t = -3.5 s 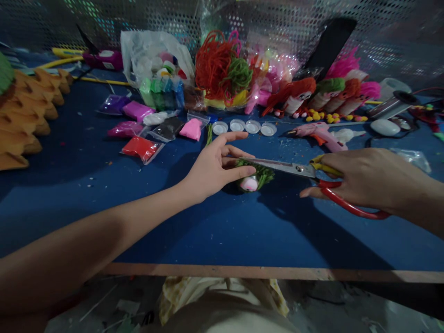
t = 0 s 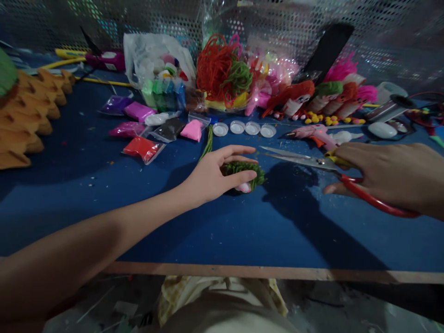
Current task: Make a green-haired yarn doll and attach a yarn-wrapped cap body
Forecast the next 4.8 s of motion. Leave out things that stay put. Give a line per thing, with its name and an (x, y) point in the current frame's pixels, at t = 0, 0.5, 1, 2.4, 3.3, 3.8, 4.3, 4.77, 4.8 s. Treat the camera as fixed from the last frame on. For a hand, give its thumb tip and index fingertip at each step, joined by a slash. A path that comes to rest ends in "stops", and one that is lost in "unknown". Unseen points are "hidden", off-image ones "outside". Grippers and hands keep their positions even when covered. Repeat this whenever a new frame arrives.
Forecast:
red and yellow handled scissors: (330, 165) (319, 185) (314, 186) (316, 192) (312, 187) (326, 173) hidden hidden hidden
doll head with green yarn hair: (246, 177) (246, 178) (245, 178) (244, 176) (244, 176) (241, 175) (255, 144) (276, 153) (277, 153)
left hand: (257, 175)/(255, 151) (258, 172)/(252, 147) (257, 172)/(251, 146) (264, 177)/(257, 143) (263, 177)/(255, 140) (249, 197)/(258, 153) (258, 133)/(263, 132) (265, 150)/(264, 149) (265, 154)/(263, 151)
right hand: (315, 183)/(335, 168) (306, 203)/(333, 194) (302, 208)/(333, 196) (303, 214)/(334, 202) (303, 209)/(332, 196) (313, 184)/(337, 186) (281, 168)/(284, 124) (286, 167)/(273, 131) (288, 166)/(274, 130)

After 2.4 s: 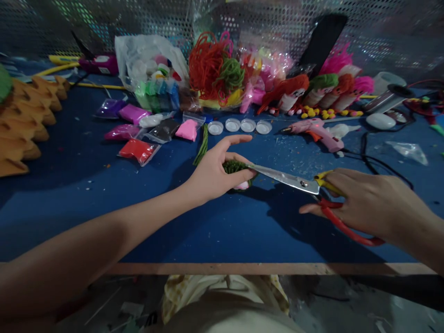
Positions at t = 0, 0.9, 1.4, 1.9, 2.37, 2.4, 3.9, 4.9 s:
red and yellow handled scissors: (313, 187) (309, 183) (323, 168) hidden hidden hidden hidden hidden
doll head with green yarn hair: (240, 174) (235, 175) (254, 191) hidden hidden hidden (283, 180) (253, 172)
left hand: (260, 174)/(252, 140) (258, 174)/(250, 138) (245, 195)/(254, 151) (251, 130)/(256, 129) (259, 147)/(258, 146) (259, 151)/(257, 148) (257, 147)/(249, 128) (224, 118)/(247, 130)
right hand: (300, 210)/(332, 196) (300, 205)/(330, 190) (311, 180)/(335, 180) (276, 165)/(278, 119) (280, 163)/(267, 128) (282, 163)/(268, 127) (265, 151)/(270, 137) (334, 192)/(327, 220)

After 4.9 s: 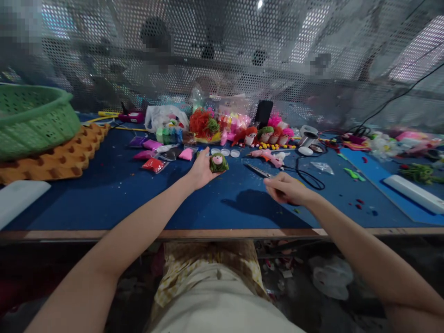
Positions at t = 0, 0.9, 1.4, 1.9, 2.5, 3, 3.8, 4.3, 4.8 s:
doll head with green yarn hair: (218, 163) (214, 165) (222, 157) (227, 161) (229, 165) stops
bundle of green yarn strands: (197, 157) (197, 157) (197, 157) (197, 157) (200, 154) (216, 148) (230, 160) stops
left hand: (209, 147)/(223, 153) (213, 152)/(225, 154) (227, 160)/(225, 150) (226, 171)/(225, 166) (203, 163)/(195, 164) (216, 148)/(216, 153) (232, 168)/(228, 171) stops
right hand: (263, 178)/(271, 201) (322, 233)/(323, 252) (225, 165)/(223, 158) (227, 169)/(228, 170) (242, 164)/(241, 166) (236, 152)/(233, 164) (228, 162)/(231, 169) (231, 159)/(232, 165) (231, 159)/(232, 163)

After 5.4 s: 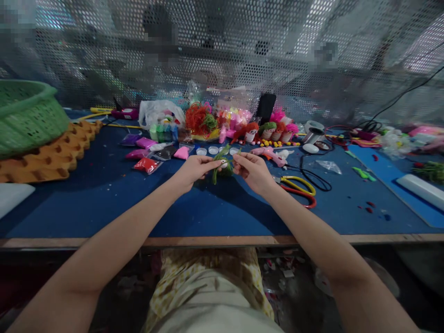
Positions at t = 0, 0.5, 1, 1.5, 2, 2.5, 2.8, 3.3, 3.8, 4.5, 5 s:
bundle of green yarn strands: (220, 157) hidden hidden hidden hidden hidden (182, 172) stops
short piece of green yarn: hidden (226, 160) (216, 172) (214, 168) (222, 168) (225, 167) (224, 170) (220, 171) (221, 171) (224, 170) (225, 170)
left hand: (226, 162)/(220, 170) (225, 162)/(227, 158) (227, 165)/(223, 167) (224, 158)/(219, 162) (226, 161)/(221, 163) (227, 166)/(225, 165) (226, 168)/(224, 170) (226, 160)/(225, 165) (229, 159)/(227, 166) (230, 163)/(229, 160) (230, 164)/(225, 161)
right hand: (233, 156)/(236, 161) (230, 159)/(231, 161) (232, 157)/(234, 157) (224, 168)/(227, 171) (231, 157)/(227, 163) (226, 164)/(225, 165) (225, 165)/(226, 167) (223, 168)/(226, 171) (222, 172)/(225, 171) (225, 167)/(226, 166) (225, 165)/(227, 163)

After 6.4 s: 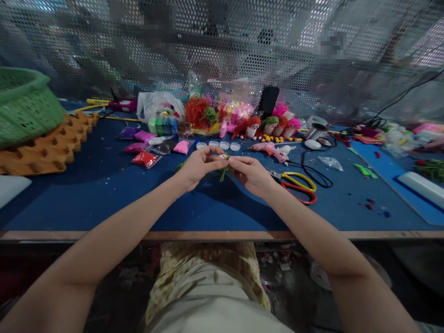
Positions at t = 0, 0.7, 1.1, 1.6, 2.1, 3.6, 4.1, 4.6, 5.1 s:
short piece of green yarn: (224, 171) (226, 174) (225, 178) (225, 173) (224, 172) (197, 149) (220, 158) (216, 178) (214, 181)
white bottle cap: (214, 144) (214, 144) (214, 144) (214, 144) (214, 144) (211, 145) (229, 153) (226, 170) (223, 176)
pink hot glue gun: (268, 149) (268, 149) (268, 149) (268, 149) (268, 149) (268, 149) (268, 149) (266, 148) (273, 137)
left hand: (233, 166)/(222, 154) (231, 167)/(226, 169) (231, 172)/(228, 173) (231, 165)/(228, 168) (232, 165)/(230, 166) (198, 137)/(198, 142) (225, 151)/(218, 155) (220, 167)/(220, 171) (221, 173)/(213, 178)
right hand: (228, 161)/(226, 160) (227, 167)/(224, 163) (228, 167)/(226, 166) (231, 158)/(227, 161) (229, 160)/(229, 163) (204, 139)/(205, 134) (232, 147)/(228, 157) (265, 152)/(269, 156) (275, 144)/(281, 138)

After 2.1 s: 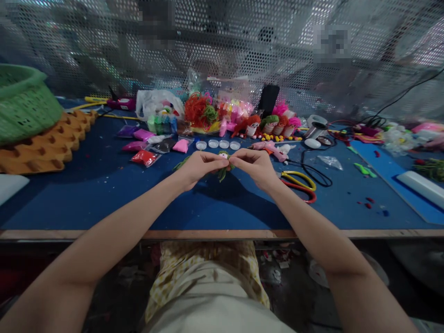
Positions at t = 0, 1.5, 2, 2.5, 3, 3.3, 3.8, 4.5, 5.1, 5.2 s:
short piece of green yarn: (224, 171) (197, 148) (219, 157) (216, 177) (214, 180) (213, 175) stops
white bottle cap: (213, 143) (211, 144) (229, 151) (225, 170) (223, 176) (222, 170) (221, 167) stops
pink hot glue gun: (268, 147) (268, 147) (268, 147) (266, 146) (273, 135) (281, 129) (273, 148) stops
left hand: (232, 164)/(230, 164) (197, 136)/(198, 141) (225, 150)/(218, 154) (220, 166)/(219, 170) (220, 172)/(213, 177) (218, 169)/(210, 174) stops
right hand: (229, 159)/(228, 162) (204, 137)/(204, 133) (232, 146)/(228, 156) (265, 150)/(269, 155) (275, 143)/(281, 136) (277, 139)/(283, 135) (258, 157)/(266, 156) (262, 157)/(265, 157) stops

